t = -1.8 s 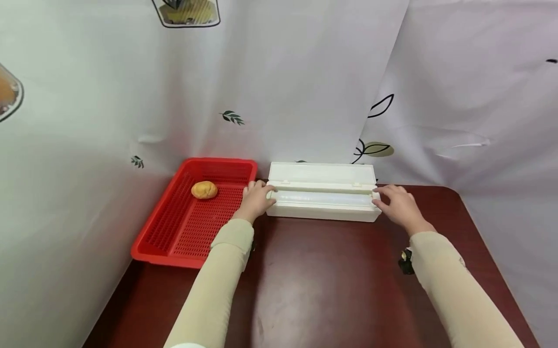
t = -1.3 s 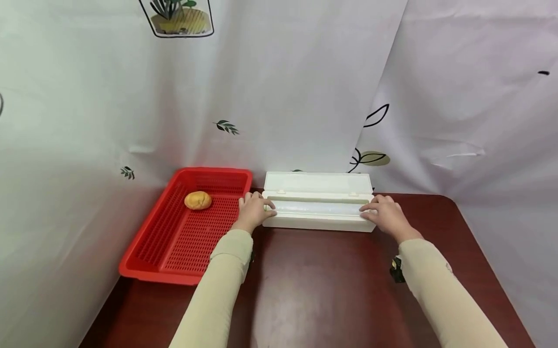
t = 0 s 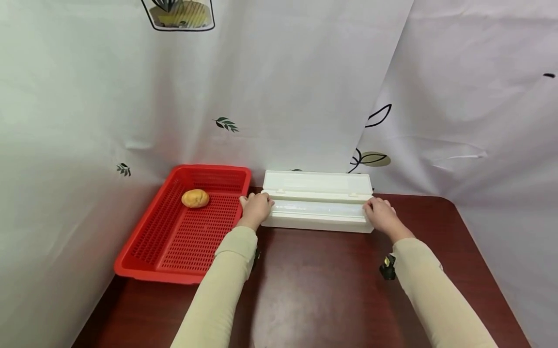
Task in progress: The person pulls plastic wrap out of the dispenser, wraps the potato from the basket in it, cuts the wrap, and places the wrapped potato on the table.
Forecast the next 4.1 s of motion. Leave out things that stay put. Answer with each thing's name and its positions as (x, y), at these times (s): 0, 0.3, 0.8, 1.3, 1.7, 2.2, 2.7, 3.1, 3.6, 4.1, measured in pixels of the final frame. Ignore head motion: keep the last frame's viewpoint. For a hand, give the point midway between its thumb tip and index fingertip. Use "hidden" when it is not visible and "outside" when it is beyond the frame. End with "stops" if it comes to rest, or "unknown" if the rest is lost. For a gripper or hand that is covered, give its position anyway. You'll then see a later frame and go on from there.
clear plastic wrap sheet: hidden hidden (319, 205) (319, 202) (320, 199) (319, 196) (318, 192) (319, 190) (321, 188) (321, 185)
left hand: (267, 204) (267, 201) (266, 197) (267, 190) (265, 187) (263, 182) (262, 177) (261, 172) (260, 165) (258, 159)
right hand: (365, 207) (366, 205) (366, 200) (370, 192) (372, 187) (374, 183) (379, 178) (381, 172) (387, 166) (394, 159)

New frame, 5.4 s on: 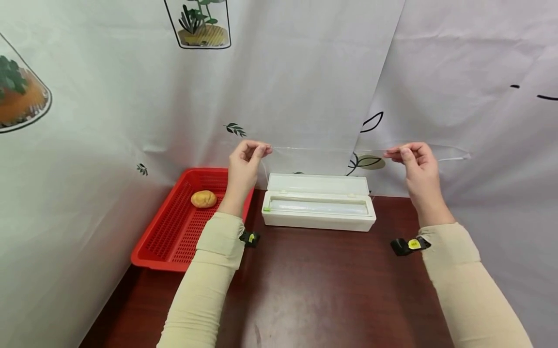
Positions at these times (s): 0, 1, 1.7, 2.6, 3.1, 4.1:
clear plastic wrap sheet: (324, 176) (326, 232) (320, 269) stops
left hand: (260, 146) (253, 244) (266, 319) (263, 318) (261, 319) (252, 282)
right hand: (402, 147) (409, 240) (370, 323) (362, 317) (363, 317) (376, 314)

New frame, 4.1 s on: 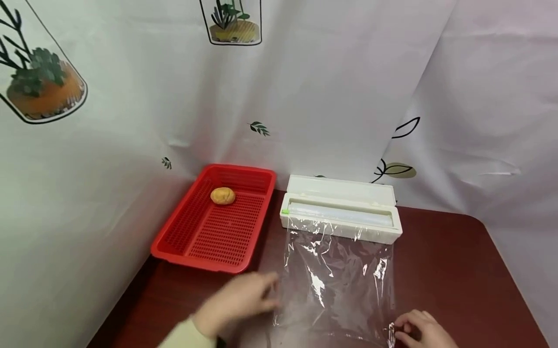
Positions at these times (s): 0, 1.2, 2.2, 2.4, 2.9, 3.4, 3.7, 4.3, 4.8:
yellow potato: (222, 196) (229, 197) (243, 191) (252, 189) (278, 197) (303, 207) (320, 216) (340, 242) (344, 260)
left hand: (266, 287) (221, 196) (235, 193) (245, 190) (276, 199) (300, 209) (318, 219) (339, 247) (342, 263)
right hand: (397, 337) (437, 280) (406, 301) (405, 302) (402, 304) (404, 305) (402, 306) (401, 310) (399, 311)

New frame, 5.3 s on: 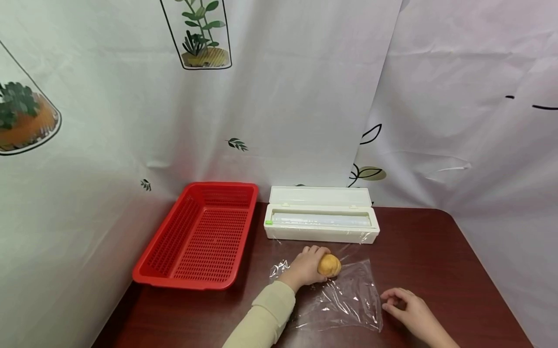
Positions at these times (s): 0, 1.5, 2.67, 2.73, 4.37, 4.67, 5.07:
clear plastic wrap sheet: (333, 288) (333, 288) (333, 288) (333, 288) (333, 288) (333, 288) (323, 281)
small green slide cutter: (269, 221) (270, 223) (324, 223) (327, 224) (377, 226) stops
left hand: (325, 269) (265, 223) (269, 221) (269, 221) (262, 220) unknown
right hand: (382, 306) (265, 226) (319, 227) (324, 228) (382, 258) (373, 310) (373, 333)

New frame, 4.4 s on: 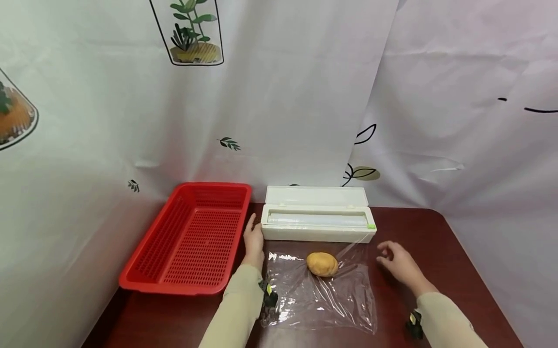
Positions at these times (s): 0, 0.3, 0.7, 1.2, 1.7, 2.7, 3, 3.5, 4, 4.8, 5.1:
clear plastic wrap sheet: (320, 285) (320, 285) (319, 284) (320, 272) (321, 265) (320, 264) (320, 263) (320, 260) (321, 260) (321, 266) (322, 270)
right hand: (377, 258) (369, 311) (369, 334) (371, 298) (367, 266) (355, 262) (359, 260) (372, 237) (362, 236) (369, 251) (368, 271)

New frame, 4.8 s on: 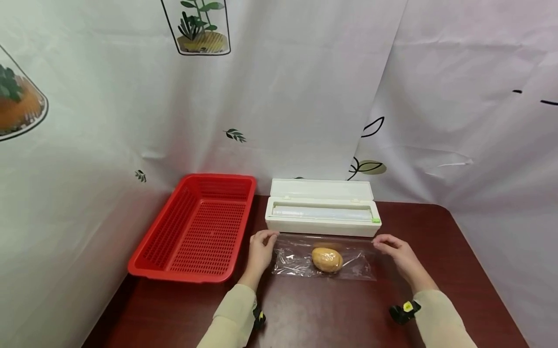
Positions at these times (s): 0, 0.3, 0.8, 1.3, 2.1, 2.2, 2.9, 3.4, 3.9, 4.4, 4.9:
yellow potato: (327, 259) (327, 259) (327, 259) (329, 262) (317, 266) (318, 265) (322, 272) (320, 273) (320, 273) (317, 271) (316, 270)
clear plastic wrap sheet: (324, 258) (325, 262) (325, 264) (327, 265) (319, 267) (319, 268) (322, 268) (320, 267) (321, 267) (319, 265) (317, 268)
left hand: (273, 237) (274, 257) (278, 266) (281, 260) (292, 242) (292, 247) (316, 268) (313, 264) (316, 271) (310, 267) (309, 265)
right hand: (373, 245) (372, 265) (360, 272) (364, 271) (349, 300) (345, 305) (331, 294) (322, 266) (327, 243) (324, 243) (319, 262)

